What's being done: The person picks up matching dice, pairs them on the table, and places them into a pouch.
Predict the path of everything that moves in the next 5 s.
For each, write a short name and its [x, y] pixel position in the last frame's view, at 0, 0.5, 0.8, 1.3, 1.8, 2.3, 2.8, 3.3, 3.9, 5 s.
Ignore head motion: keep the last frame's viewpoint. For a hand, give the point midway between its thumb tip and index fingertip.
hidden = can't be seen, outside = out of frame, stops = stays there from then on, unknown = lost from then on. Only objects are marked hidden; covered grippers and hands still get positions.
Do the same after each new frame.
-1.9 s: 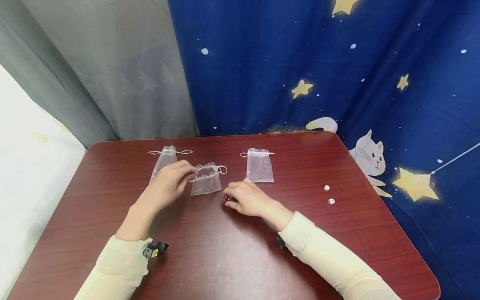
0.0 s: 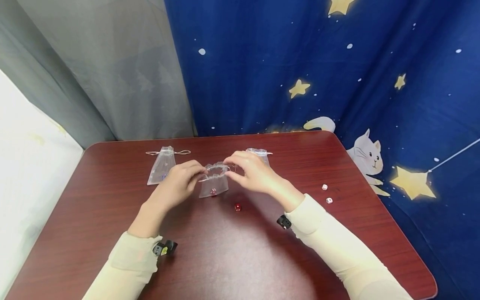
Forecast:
red die: [238, 208] [238, 208] [238, 208] [238, 208] [238, 208] [238, 208] [237, 205] [239, 176] [232, 163] [219, 194]
right hand: [220, 170] [237, 180] [244, 184] [242, 192] [237, 200] [231, 206] [231, 209] [231, 181] [225, 166] [224, 163]

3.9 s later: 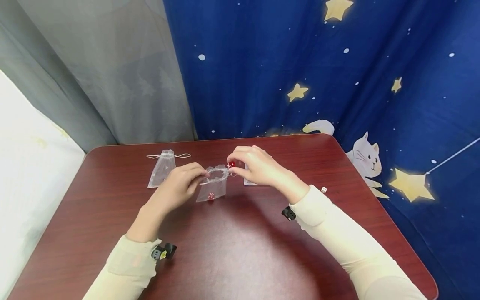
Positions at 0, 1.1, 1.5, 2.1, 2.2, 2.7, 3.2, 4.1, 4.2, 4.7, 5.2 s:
sheer white drawstring pouch: [214, 184] [215, 185] [212, 185] [216, 180] [218, 180] [217, 179] [213, 182] [215, 173] stops
red die: [211, 197] [212, 198] [207, 198] [217, 189] [220, 189] [218, 188] [216, 192] [215, 187] stops
red die: [231, 165] [219, 196] [212, 198] [222, 189] [225, 189] [223, 188] [221, 193] [220, 187] stops
left hand: [202, 177] [206, 176] [205, 174] [194, 166] [191, 165] [177, 166] [172, 174] [171, 159] [172, 159] [192, 165] [218, 170]
right hand: [224, 169] [223, 165] [225, 172] [241, 163] [244, 163] [251, 166] [247, 167] [235, 156] [235, 156] [253, 161] [271, 164]

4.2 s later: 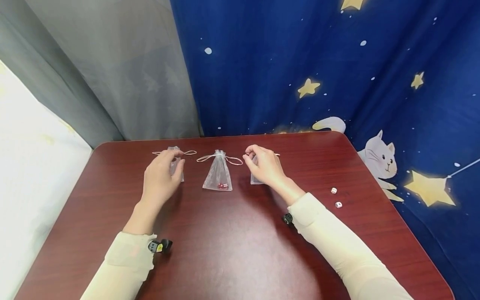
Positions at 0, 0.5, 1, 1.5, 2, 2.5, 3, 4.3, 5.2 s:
white die: [334, 191] [334, 191] [334, 191] [334, 191] hidden hidden hidden [333, 188] [316, 181]
left hand: [177, 157] [197, 164] [224, 169] [244, 178] [252, 185] [256, 188] [257, 189] unknown
right hand: [241, 154] [260, 160] [279, 164] [289, 166] [301, 171] [316, 175] [330, 181] [327, 189] [310, 182]

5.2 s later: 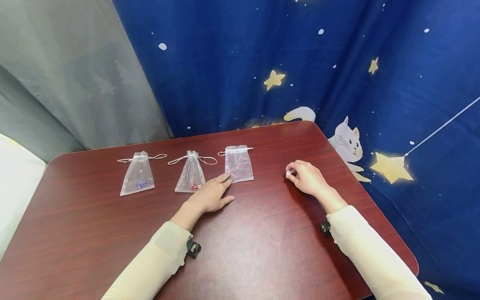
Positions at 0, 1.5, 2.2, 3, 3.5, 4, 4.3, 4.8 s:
white die: [289, 172] [252, 180] [240, 190] [239, 194] stops
right hand: [283, 175] [246, 181] [235, 192] [234, 195] [248, 183] [263, 178] [272, 179] [287, 181]

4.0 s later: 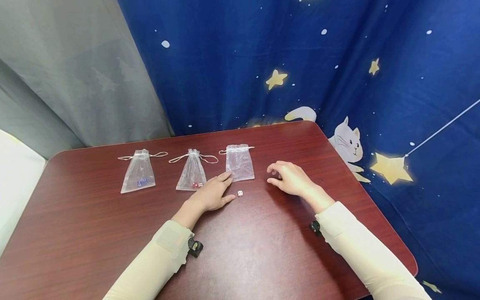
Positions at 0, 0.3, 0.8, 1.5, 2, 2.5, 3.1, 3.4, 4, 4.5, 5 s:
white die: hidden hidden hidden hidden hidden [314, 186] [297, 182] [285, 182] [263, 183] [250, 187] [247, 192]
right hand: [265, 177] [273, 178] [287, 180] [301, 185] [305, 188] [305, 189] [288, 185] [277, 185] [255, 186] [242, 191] [239, 196]

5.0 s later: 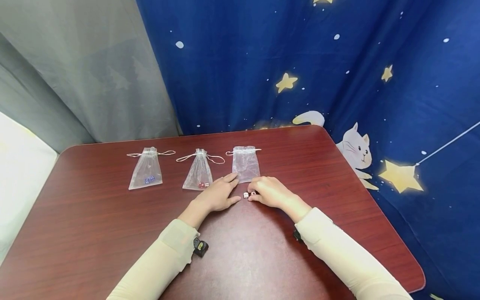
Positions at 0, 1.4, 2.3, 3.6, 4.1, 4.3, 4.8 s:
sheer white drawstring pouch: [246, 164] [246, 164] [247, 165] [246, 162] [246, 176] [245, 177] [236, 178]
right hand: [245, 198] [247, 164] [250, 163] [253, 156] [245, 164] [244, 165] [240, 167]

